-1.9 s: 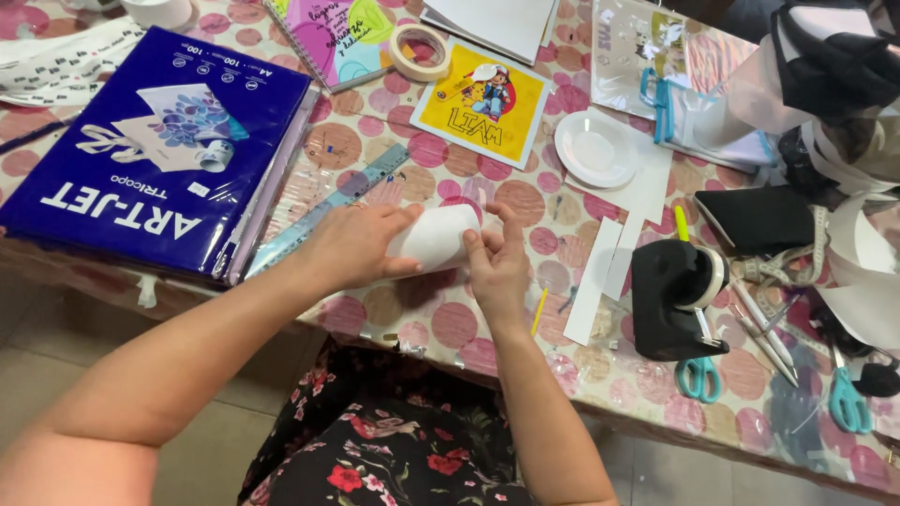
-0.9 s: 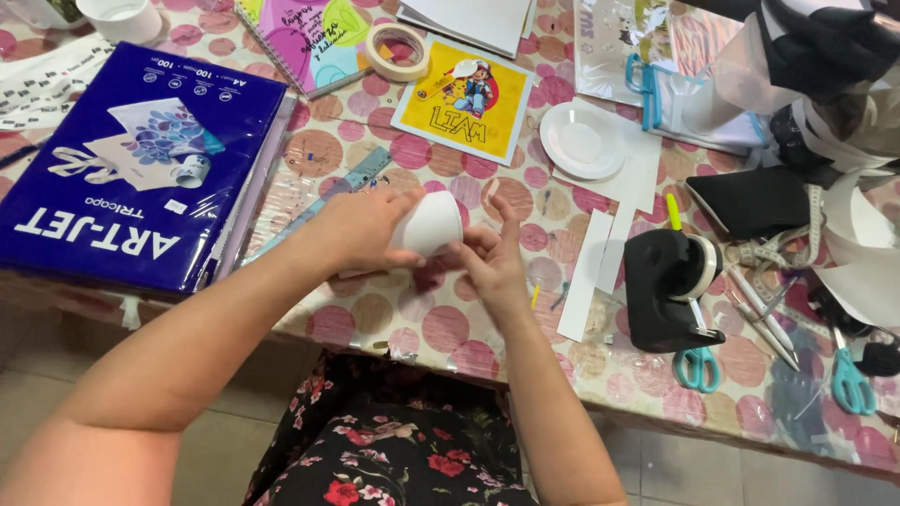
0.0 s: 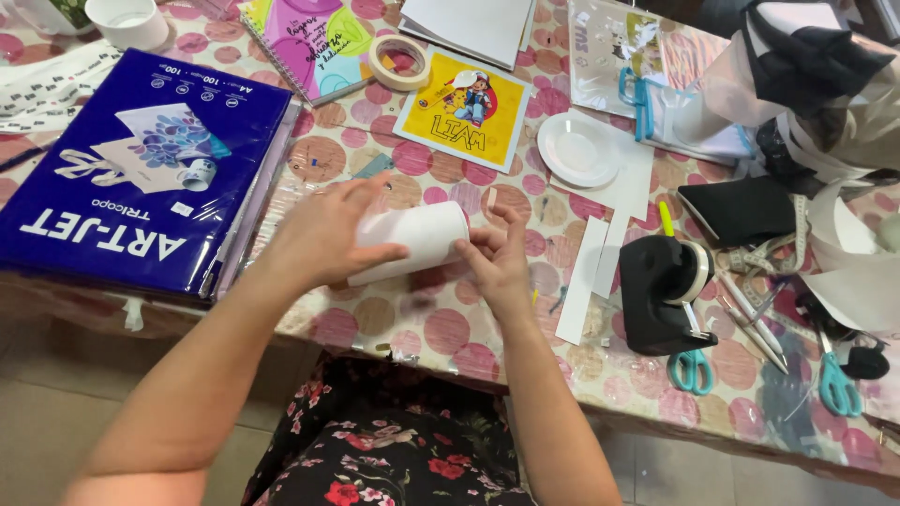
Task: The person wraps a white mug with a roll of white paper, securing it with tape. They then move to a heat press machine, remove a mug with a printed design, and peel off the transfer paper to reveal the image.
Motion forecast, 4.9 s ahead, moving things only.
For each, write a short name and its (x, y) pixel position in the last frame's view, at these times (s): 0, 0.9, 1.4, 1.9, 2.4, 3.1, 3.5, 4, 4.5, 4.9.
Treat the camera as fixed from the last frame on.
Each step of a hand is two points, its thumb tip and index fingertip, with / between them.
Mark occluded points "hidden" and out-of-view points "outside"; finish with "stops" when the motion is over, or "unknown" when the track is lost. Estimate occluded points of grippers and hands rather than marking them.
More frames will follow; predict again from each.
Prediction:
paper-wrapped white tumbler with brown base: (404, 242) (439, 220) (445, 225) (446, 226) (449, 227) (440, 226) (452, 246) (430, 272) (425, 272) (419, 277)
left hand: (405, 253)/(389, 173) (454, 260)/(434, 154) (460, 265)/(434, 172) (461, 263)/(435, 172) (467, 269)/(433, 180) (443, 280)/(430, 200) (440, 276)/(448, 213) (419, 295)/(452, 273) (420, 300)/(446, 265) (383, 288)/(375, 225)
right hand: (458, 244)/(494, 206) (420, 265)/(500, 189) (425, 258)/(480, 191) (457, 219)/(458, 190) (502, 188)/(443, 186) (422, 260)/(518, 192) (466, 291)/(561, 197) (456, 330)/(530, 237) (459, 292)/(539, 236) (459, 289)/(525, 234)

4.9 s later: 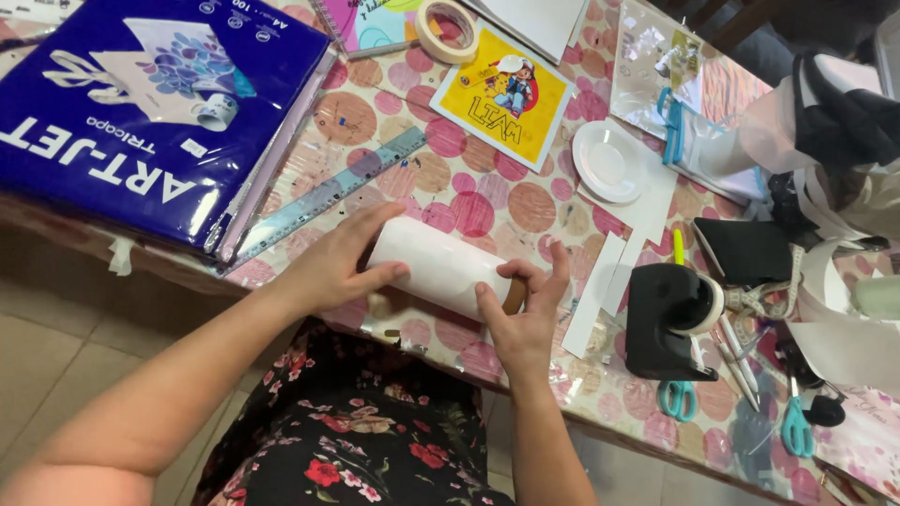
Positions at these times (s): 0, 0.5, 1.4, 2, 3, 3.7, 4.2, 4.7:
paper-wrapped white tumbler with brown base: (443, 270) (443, 275) (466, 284) (464, 294) (494, 324) (504, 323) (522, 334) (524, 332)
left hand: (404, 275)/(405, 206) (409, 303)/(407, 206) (453, 274)/(443, 209) (499, 258)/(482, 214) (542, 308)/(519, 286) (537, 289)/(554, 270) (579, 284)/(573, 284) (598, 268)/(550, 285)
right hand: (481, 288)/(560, 244) (483, 296)/(567, 264) (512, 306)/(531, 289) (551, 298)/(566, 282) (544, 298)/(592, 241) (550, 295)/(612, 241) (609, 294)/(605, 289) (593, 288)/(594, 289)

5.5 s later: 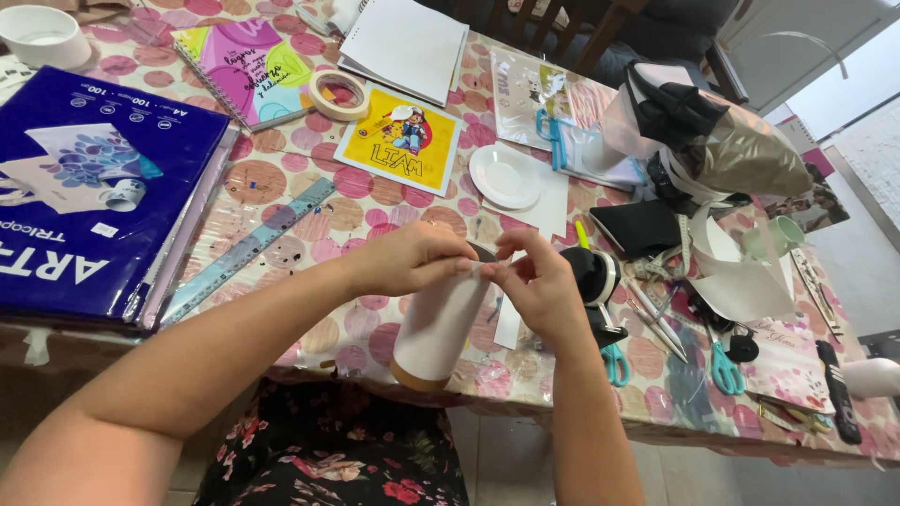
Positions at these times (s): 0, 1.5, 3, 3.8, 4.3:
paper-wrapped white tumbler with brown base: (439, 323) (431, 277) (409, 284) stops
left hand: (469, 263)/(478, 270) (436, 205)/(441, 194) (625, 273)/(621, 263) (603, 298)/(615, 280) (615, 305)/(633, 272)
right hand: (489, 268)/(498, 250) (425, 355)/(489, 312) (608, 313)/(602, 318) (612, 367)/(605, 371) (625, 392)/(621, 398)

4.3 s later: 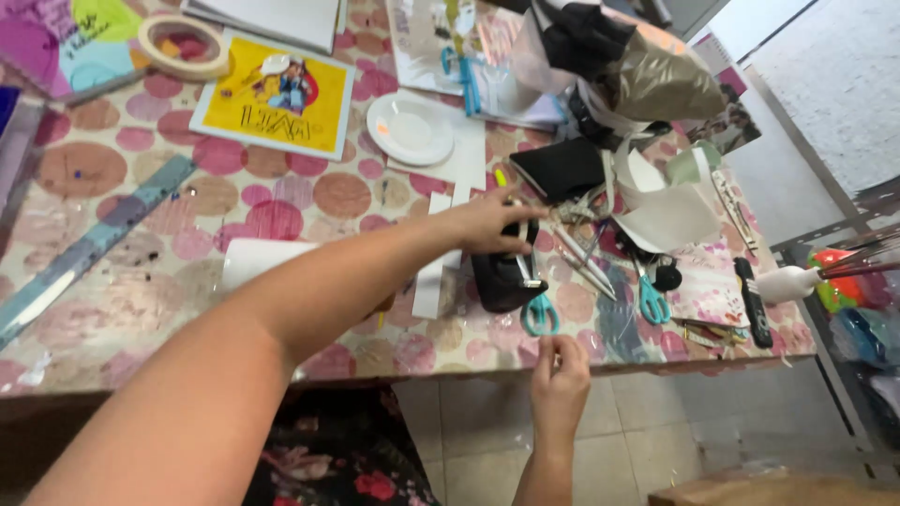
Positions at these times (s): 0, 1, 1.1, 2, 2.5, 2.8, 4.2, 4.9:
paper-wrapped white tumbler with brown base: (274, 261) (274, 261) (274, 261) (241, 271) (239, 272) (248, 275) (292, 238) (292, 238)
left hand: (530, 252)/(547, 213) (247, 359)/(251, 361) (235, 350)/(249, 348) (211, 271)/(197, 233) (215, 270)/(204, 238) (239, 266)/(225, 218) (455, 277)/(461, 241) (490, 224)/(492, 155)
right hand: (546, 340)/(543, 346) (298, 357)/(307, 358) (298, 349)/(298, 339) (270, 271)/(290, 254) (268, 273)/(295, 251) (271, 270)/(305, 255) (504, 222)/(523, 216) (532, 227)/(540, 203)

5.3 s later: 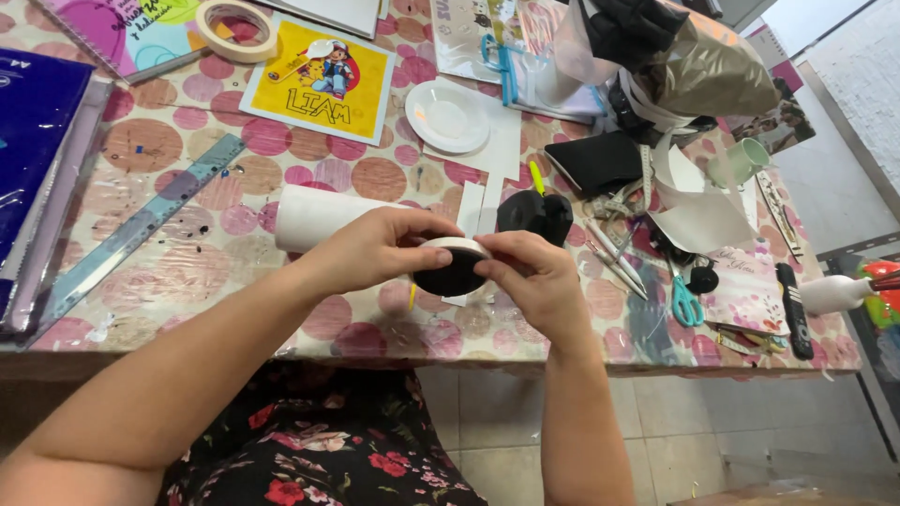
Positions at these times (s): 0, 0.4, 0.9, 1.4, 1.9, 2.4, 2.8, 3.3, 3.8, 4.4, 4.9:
white tape roll with black core: (451, 267) (383, 309) (364, 305) (347, 301) (353, 308) (349, 312) (358, 303) stops
left hand: (450, 256)/(464, 232) (376, 304)/(389, 278) (359, 290)/(364, 272) (356, 287)/(352, 271) (368, 292)/(373, 266) (369, 285)/(374, 270) (359, 284)/(365, 260) (369, 288)/(375, 261) (380, 300)/(379, 258) (367, 285)/(369, 258) (367, 288)/(371, 265)
right hand: (473, 263)/(478, 239) (469, 287)/(464, 268) (488, 299)/(482, 289) (383, 291)/(385, 282) (385, 284)/(383, 276) (381, 286)/(377, 276) (395, 279)/(389, 270) (393, 273)/(388, 268) (393, 277)/(388, 272) (387, 278)/(388, 276) (388, 287)/(393, 277)

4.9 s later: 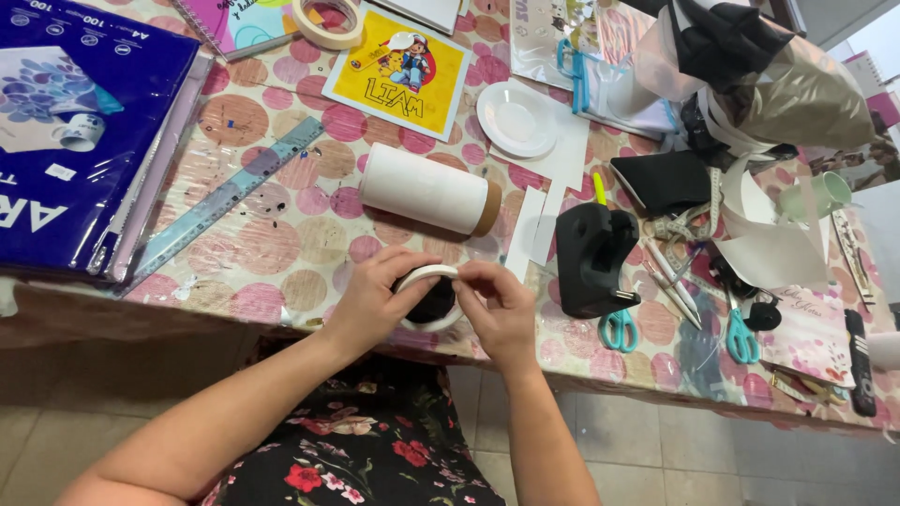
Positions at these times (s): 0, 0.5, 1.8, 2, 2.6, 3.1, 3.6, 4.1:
white tape roll with black core: (430, 297) (437, 303) (425, 286) (423, 284) (413, 286) (409, 299) (410, 299) (456, 292)
left hand: (436, 281)/(442, 259) (444, 292)/(452, 270) (424, 265)/(413, 253) (420, 260)/(407, 249) (415, 260)/(419, 249) (419, 280)/(412, 270) (407, 271)/(412, 278) (438, 268)/(459, 253)
right hand: (455, 283)/(461, 273) (457, 298)/(472, 280) (452, 281)/(462, 272) (450, 279)/(461, 269) (442, 289)/(447, 272) (433, 300)/(435, 281) (423, 304)/(433, 275) (520, 284)/(510, 257)

